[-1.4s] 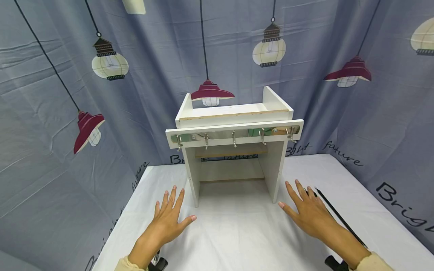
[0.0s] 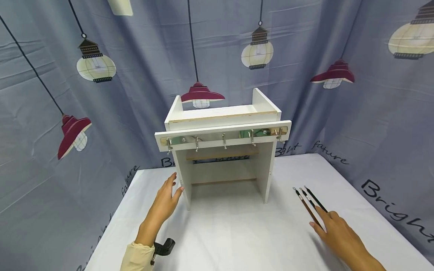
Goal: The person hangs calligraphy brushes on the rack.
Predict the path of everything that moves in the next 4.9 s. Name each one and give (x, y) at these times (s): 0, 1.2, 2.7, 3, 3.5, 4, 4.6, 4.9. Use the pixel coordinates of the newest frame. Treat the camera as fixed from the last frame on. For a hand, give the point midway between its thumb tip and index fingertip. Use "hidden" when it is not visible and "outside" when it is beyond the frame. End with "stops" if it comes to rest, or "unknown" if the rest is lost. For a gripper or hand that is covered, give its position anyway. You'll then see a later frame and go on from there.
brown-handled calligraphy brush: (311, 214) (311, 214) (315, 204) (317, 193) (315, 188) (306, 188) (302, 186) (301, 186)
right hand: (320, 215) (325, 223) (326, 216) (328, 209) (324, 202) (318, 206) (315, 205) (312, 205)

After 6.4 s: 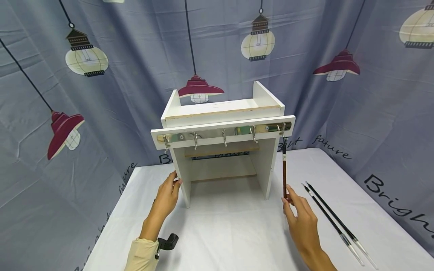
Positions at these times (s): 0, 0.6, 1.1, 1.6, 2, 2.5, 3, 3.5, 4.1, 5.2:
brown-handled calligraphy brush: (285, 181) (281, 176) (278, 173) stops
right hand: (292, 195) (284, 186) (281, 182) (280, 182) (289, 187) (323, 202) (329, 213) (333, 217) stops

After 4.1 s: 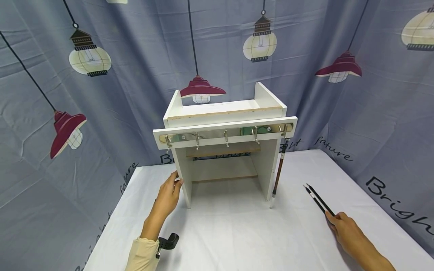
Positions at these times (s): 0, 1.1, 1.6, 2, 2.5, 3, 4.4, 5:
black calligraphy brush with white band: (327, 216) (326, 215) (326, 205) (327, 191) (327, 182) (314, 182) (284, 186) (281, 186)
right hand: (335, 219) (335, 219) (336, 212) (336, 202) (335, 194) (323, 193) (296, 201) (294, 199)

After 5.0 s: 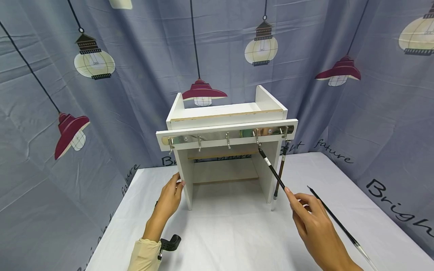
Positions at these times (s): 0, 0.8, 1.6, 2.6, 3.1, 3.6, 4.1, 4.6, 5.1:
black calligraphy brush with white band: (283, 186) (280, 186) (269, 186) (258, 180) (257, 179) stops
right hand: (295, 200) (290, 198) (278, 198) (265, 190) (263, 186) (265, 187) (303, 195) (335, 203) (340, 215)

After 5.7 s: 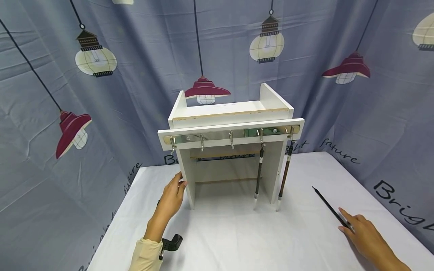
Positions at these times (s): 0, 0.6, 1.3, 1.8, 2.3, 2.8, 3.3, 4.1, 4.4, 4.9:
plain black calligraphy brush: (342, 222) (342, 222) (341, 221) (340, 220) (339, 219) (341, 208) (339, 196) (322, 194) (301, 196) (269, 197)
right hand: (347, 220) (346, 219) (346, 220) (346, 221) (347, 221) (349, 213) (345, 203) (330, 202) (313, 203) (283, 206)

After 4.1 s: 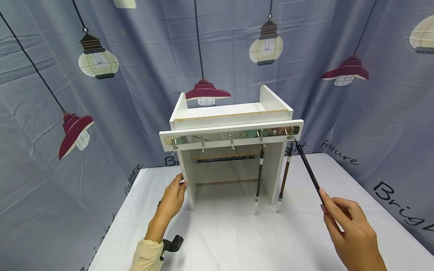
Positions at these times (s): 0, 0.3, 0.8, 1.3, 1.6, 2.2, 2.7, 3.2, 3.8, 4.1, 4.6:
plain black calligraphy brush: (318, 188) (300, 189) (270, 191) (260, 189) (259, 188) (260, 187) (260, 186) (261, 184) (258, 188) (252, 189) (241, 187)
right hand: (329, 201) (312, 202) (283, 205) (273, 202) (271, 201) (271, 198) (272, 196) (273, 195) (269, 199) (262, 202) (249, 201)

